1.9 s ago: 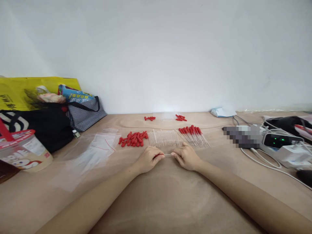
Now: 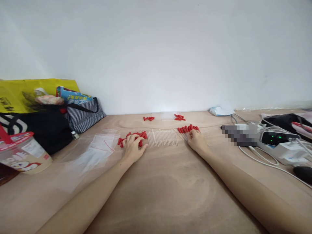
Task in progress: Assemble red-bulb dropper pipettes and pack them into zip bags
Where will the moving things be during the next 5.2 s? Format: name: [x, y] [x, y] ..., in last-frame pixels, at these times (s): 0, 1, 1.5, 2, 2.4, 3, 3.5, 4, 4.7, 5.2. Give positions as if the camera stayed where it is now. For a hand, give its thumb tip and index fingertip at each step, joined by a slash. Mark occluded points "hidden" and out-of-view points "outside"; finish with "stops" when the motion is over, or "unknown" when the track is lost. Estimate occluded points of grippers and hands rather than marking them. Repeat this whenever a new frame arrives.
red rubber bulb: hidden hidden hidden [155, 149] [155, 157] [156, 152] stops
left hand: [146, 145]/[144, 141] [141, 140]/[136, 142] [138, 138]/[136, 142] [151, 149]/[151, 149] [153, 156]/[153, 155] [157, 153]/[158, 154] [158, 152]/[160, 153] [160, 155]/[161, 156] [161, 157]/[161, 158] [162, 153]/[162, 151]
right hand: [190, 135]/[189, 136] [185, 136]/[184, 136] [188, 137]/[188, 136] [180, 150]/[181, 152] [181, 145]/[183, 146] [172, 149]/[174, 148] [173, 151]/[174, 153] [170, 153]/[171, 156] [170, 155]/[171, 158] [169, 152]/[171, 158]

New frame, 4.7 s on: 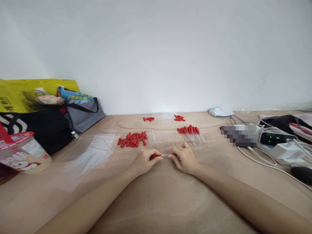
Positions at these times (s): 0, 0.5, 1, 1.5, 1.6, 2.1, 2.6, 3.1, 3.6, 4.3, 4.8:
red rubber bulb: [156, 155] [156, 153] [157, 148] [157, 151] [157, 153] [157, 155] [158, 157] [154, 153] [194, 129] hidden hidden
clear glass pipette tube: [168, 155] [167, 153] [169, 147] [167, 152] [167, 153] [167, 155] [166, 156] [165, 153] hidden hidden hidden
left hand: [161, 158]/[161, 158] [162, 153]/[162, 151] [156, 149]/[160, 148] [160, 153]/[161, 154] [160, 154]/[161, 156] [161, 156]/[161, 159] [161, 158]/[162, 160] [158, 153]/[160, 152] [154, 153]/[156, 152] [152, 150]/[152, 149] [138, 141]/[134, 142]
right hand: [170, 155]/[171, 158] [169, 152]/[171, 158] [172, 150]/[171, 152] [169, 153]/[169, 155] [169, 154]/[169, 156] [169, 155]/[169, 158] [167, 156]/[166, 159] [170, 155]/[168, 155] [194, 134]/[193, 132] [178, 136]/[181, 139] [179, 136]/[181, 139]

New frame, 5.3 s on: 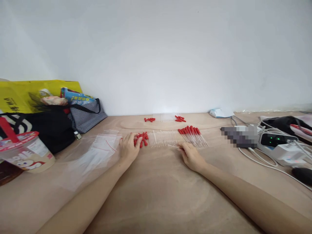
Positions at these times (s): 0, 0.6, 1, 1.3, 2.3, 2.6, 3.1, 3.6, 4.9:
red rubber bulb: hidden [158, 152] [160, 152] [159, 155] [159, 157] [159, 157] [168, 136] [196, 131] hidden
clear glass pipette tube: [175, 148] [170, 151] [169, 152] [169, 154] [168, 157] [168, 157] [176, 141] hidden hidden
left hand: [141, 139]/[140, 138] [159, 153]/[161, 154] [161, 153]/[163, 155] [162, 156]/[164, 159] [163, 159]/[163, 161] [163, 158]/[164, 161] [155, 150]/[154, 142] [148, 148]/[146, 143] [153, 149]/[151, 149]
right hand: [180, 150]/[176, 147] [175, 152]/[172, 153] [173, 155]/[170, 155] [172, 157]/[170, 157] [169, 157]/[169, 161] [167, 156]/[167, 162] [180, 144]/[176, 143] [198, 135]/[197, 134] [180, 139]/[178, 138]

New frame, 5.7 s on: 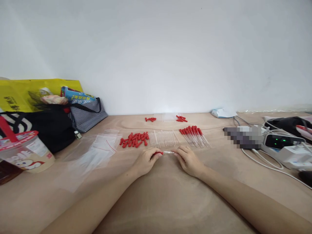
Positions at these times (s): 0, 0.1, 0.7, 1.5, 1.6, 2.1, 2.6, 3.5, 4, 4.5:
red rubber bulb: [159, 153] [159, 153] [159, 158] [159, 160] [159, 160] [171, 131] [198, 131] hidden hidden hidden
clear glass pipette tube: [169, 153] [169, 153] [169, 158] [169, 159] [169, 159] [179, 138] hidden hidden hidden hidden
left hand: [161, 154]/[163, 156] [161, 153]/[163, 156] [162, 159]/[164, 162] [163, 161]/[166, 163] [163, 160]/[166, 162] [153, 149]/[153, 142] [147, 149]/[146, 142] [146, 148]/[144, 143] [144, 145]/[142, 142] [139, 145]/[140, 142]
right hand: [176, 155]/[170, 154] [176, 155]/[170, 154] [175, 159]/[169, 159] [169, 161]/[168, 164] [169, 160]/[167, 162] [184, 144]/[179, 141] [199, 137]/[195, 134] [194, 138]/[196, 134] [180, 138]/[180, 135] [179, 137]/[179, 135]

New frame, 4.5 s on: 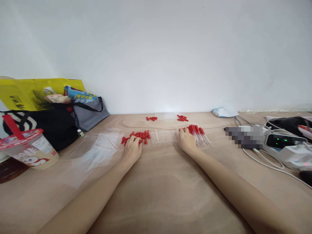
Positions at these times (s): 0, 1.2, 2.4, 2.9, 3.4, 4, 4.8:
red rubber bulb: hidden [160, 151] [161, 158] [160, 159] [160, 157] [180, 131] [176, 132]
clear glass pipette tube: hidden [171, 152] [170, 158] [169, 159] [169, 158] hidden hidden
left hand: [141, 143]/[141, 141] [160, 153]/[163, 154] [165, 160]/[166, 163] [165, 160]/[166, 163] [162, 159]/[164, 158] [150, 147]/[148, 141] [144, 140]/[141, 143]
right hand: [180, 136]/[180, 134] [176, 155]/[172, 155] [174, 158]/[172, 162] [170, 158]/[169, 163] [173, 159]/[171, 160] [183, 137]/[182, 135] [176, 137]/[178, 140]

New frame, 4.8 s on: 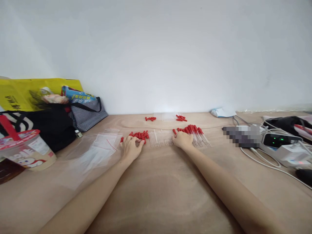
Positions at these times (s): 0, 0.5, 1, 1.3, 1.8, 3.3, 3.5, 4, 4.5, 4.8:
red rubber bulb: hidden [157, 150] [159, 158] [158, 155] [158, 152] [158, 157] [158, 157] [158, 155] [165, 138] [186, 129]
clear glass pipette tube: hidden hidden [171, 154] [170, 154] [169, 152] [168, 157] [168, 158] [167, 155] [173, 144] hidden
left hand: [143, 141]/[140, 143] [154, 151]/[153, 152] [161, 159]/[159, 156] [161, 157]/[159, 158] [160, 153]/[163, 152] [162, 158]/[163, 160] [162, 159]/[164, 160] [162, 157]/[164, 158] [159, 156]/[157, 141] [155, 152]/[154, 148]
right hand: [175, 137]/[176, 140] [175, 137]/[177, 140] [174, 157]/[177, 154] [172, 154]/[175, 155] [172, 154]/[173, 155] [169, 158]/[172, 163] [168, 158]/[170, 164] [167, 156]/[166, 161] [177, 148]/[174, 146] [188, 136]/[187, 134]

